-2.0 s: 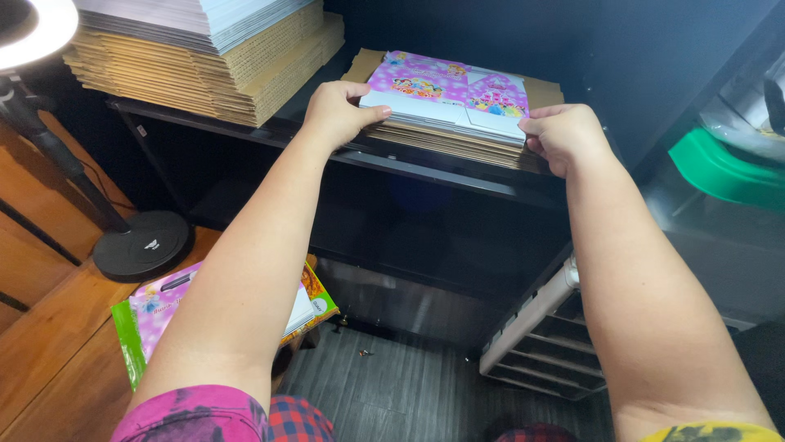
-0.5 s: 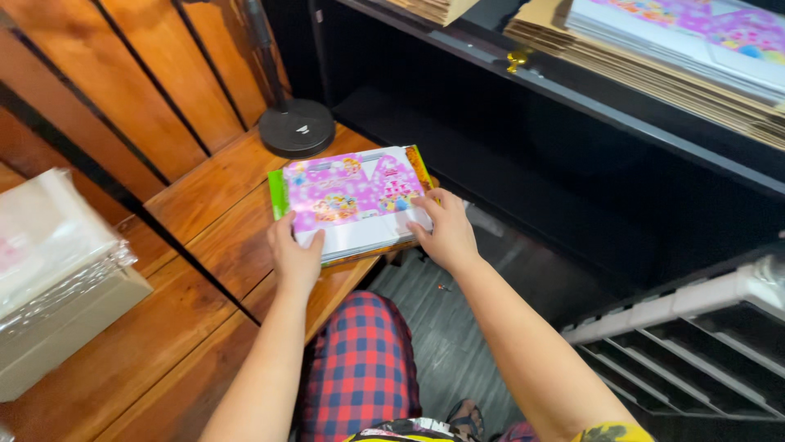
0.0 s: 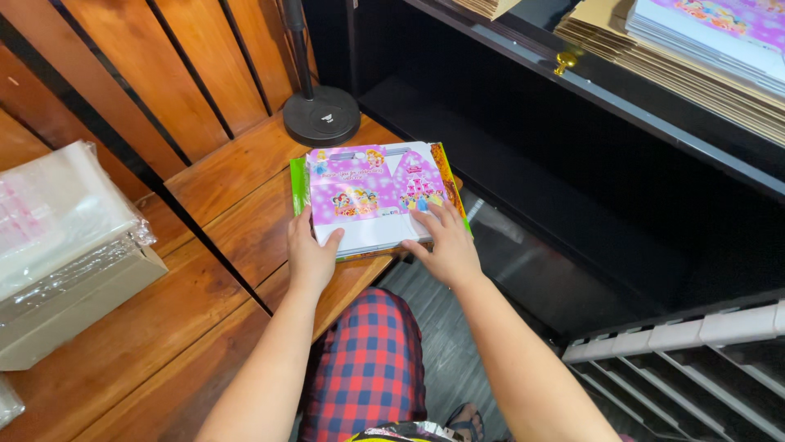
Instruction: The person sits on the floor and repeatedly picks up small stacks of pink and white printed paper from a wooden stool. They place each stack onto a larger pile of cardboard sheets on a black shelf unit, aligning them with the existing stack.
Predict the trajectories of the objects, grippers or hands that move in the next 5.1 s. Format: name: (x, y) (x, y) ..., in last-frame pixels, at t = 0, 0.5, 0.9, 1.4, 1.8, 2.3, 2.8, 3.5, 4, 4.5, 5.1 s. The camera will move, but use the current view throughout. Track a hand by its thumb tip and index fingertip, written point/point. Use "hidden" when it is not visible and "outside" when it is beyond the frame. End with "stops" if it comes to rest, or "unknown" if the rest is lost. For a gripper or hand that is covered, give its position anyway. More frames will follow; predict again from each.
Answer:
pink princess-print flat paper box: (375, 196) (375, 196) (375, 196) (375, 197) (376, 195) (377, 194) (385, 187) (516, 78) outside outside (756, 19)
left hand: (340, 231)/(308, 207) (337, 230)/(310, 208) (334, 228)/(311, 207) (335, 230)/(310, 208) (336, 231)/(311, 208) (335, 231)/(310, 209) (332, 226)/(311, 209) (400, 148)/(371, 91) (639, 42)/outside (705, 2)/outside (686, 17)/outside
right hand: (405, 243)/(413, 215) (403, 241)/(413, 216) (406, 234)/(415, 215) (436, 214)/(448, 196) (442, 209)/(450, 192) (444, 202)/(450, 193) (453, 213)/(455, 200) (628, 170)/(639, 137) outside outside outside

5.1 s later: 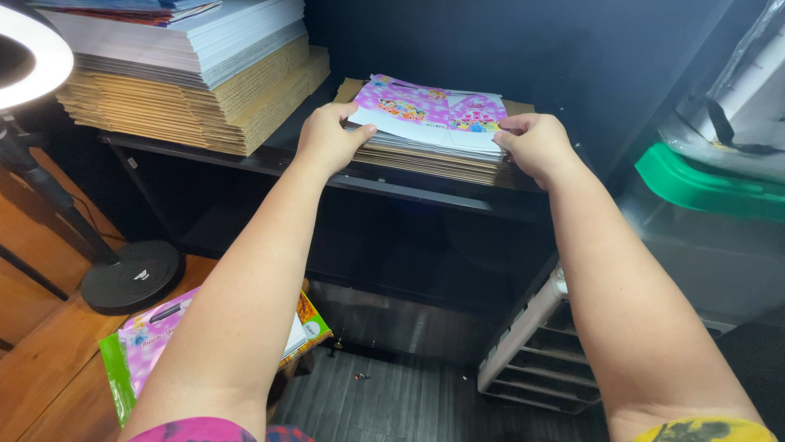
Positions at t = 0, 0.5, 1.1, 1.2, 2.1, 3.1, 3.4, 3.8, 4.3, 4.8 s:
pink princess-print flat paper box: (166, 327) (166, 327) (166, 327) (166, 327) (166, 327) (166, 327) (177, 360) (175, 359) (168, 358) (170, 355)
left hand: (371, 129)/(354, 106) (367, 134)/(351, 114) (370, 138)/(352, 120) (367, 137)/(350, 116) (183, 368)/(166, 360) (183, 397)/(133, 387) stops
right hand: (498, 138)/(504, 124) (492, 142)/(498, 131) (477, 150)/(501, 133) (477, 145)/(501, 131) (346, 279)/(343, 272) (278, 347)/(298, 308) (272, 351)/(297, 306) (273, 353)/(297, 306) (272, 354)/(293, 306) (282, 339)/(291, 304)

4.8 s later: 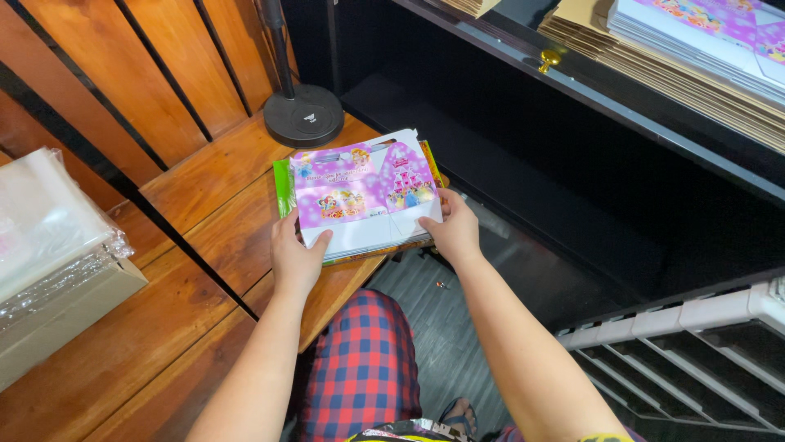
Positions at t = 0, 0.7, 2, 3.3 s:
pink princess-print flat paper box: (365, 193) (365, 185) outside (780, 13)
left hand: (330, 235)/(295, 211) (302, 217)/(286, 200) outside outside
right hand: (420, 221)/(436, 193) (432, 212)/(437, 192) outside outside

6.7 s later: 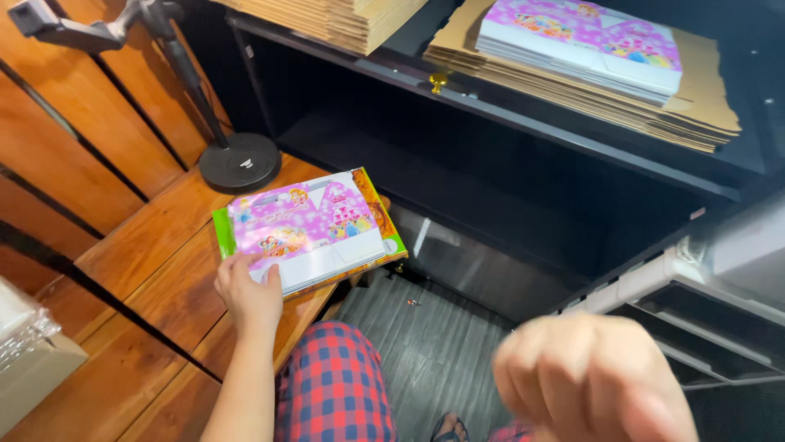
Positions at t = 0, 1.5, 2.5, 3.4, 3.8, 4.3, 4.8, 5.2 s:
pink princess-print flat paper box: (307, 231) (304, 231) (307, 231) (443, 43) outside outside (592, 17) (591, 21)
left hand: (272, 269)/(261, 257) (247, 271)/(245, 256) (245, 271)/(243, 260) (367, 153)/(314, 88) (511, 41)/outside (546, 9)/outside (541, 37)/outside (534, 47)/(506, 4)
right hand: (622, 399)/(615, 404) (356, 243)/(379, 217) (377, 241)/(380, 223) (572, 113)/(584, 77) (725, 39)/(736, 13) (697, 33)/(721, 16) (672, 61)/(687, 51) (673, 65)/(684, 60)

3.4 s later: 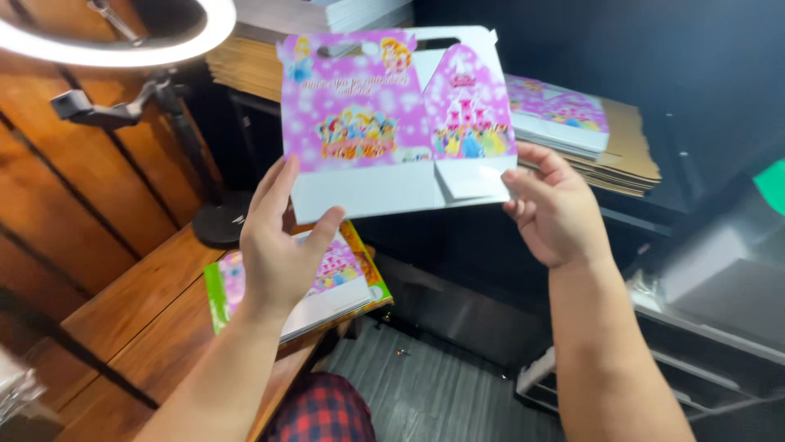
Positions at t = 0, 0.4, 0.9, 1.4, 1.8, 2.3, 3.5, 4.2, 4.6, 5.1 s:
pink princess-print flat paper box: (396, 125) (512, 58) (525, 67) (514, 98) (514, 101) (514, 103) (506, 104) stops
left hand: (340, 211)/(294, 162) (450, 120)/(419, 58) (479, 94)/(457, 50) (479, 114)/(455, 80) (475, 120)/(451, 88) (479, 123)/(452, 94) (318, 267)/(304, 247) (292, 338)/(277, 311) (289, 329)/(273, 313) (287, 327)/(273, 302)
right hand: (502, 172)/(508, 145) (606, 116)/(611, 97) (596, 108)/(612, 95) (584, 128)/(596, 120) (586, 131)/(594, 126) (586, 129)/(602, 124) (594, 335)/(590, 327) (569, 425)/(565, 441) (521, 409)/(527, 421) (514, 430)/(520, 422)

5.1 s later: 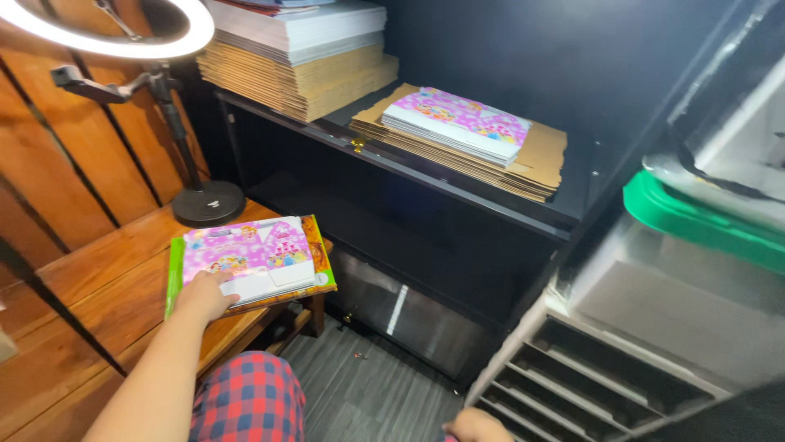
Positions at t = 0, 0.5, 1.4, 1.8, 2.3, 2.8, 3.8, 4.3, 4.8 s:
left hand: (238, 297)/(231, 275) (244, 297)/(237, 275) (227, 297)/(221, 277) (228, 300)/(221, 276) (225, 301)/(219, 278) (222, 301)/(215, 280) (192, 302)/(167, 287) stops
right hand: (441, 430)/(450, 425) (443, 420)/(446, 421) (360, 389)/(380, 388) (342, 402)/(362, 400) (359, 403)/(371, 408) (362, 392)/(369, 398) (301, 280)/(314, 270) (300, 276)/(309, 268) (297, 273)/(305, 268)

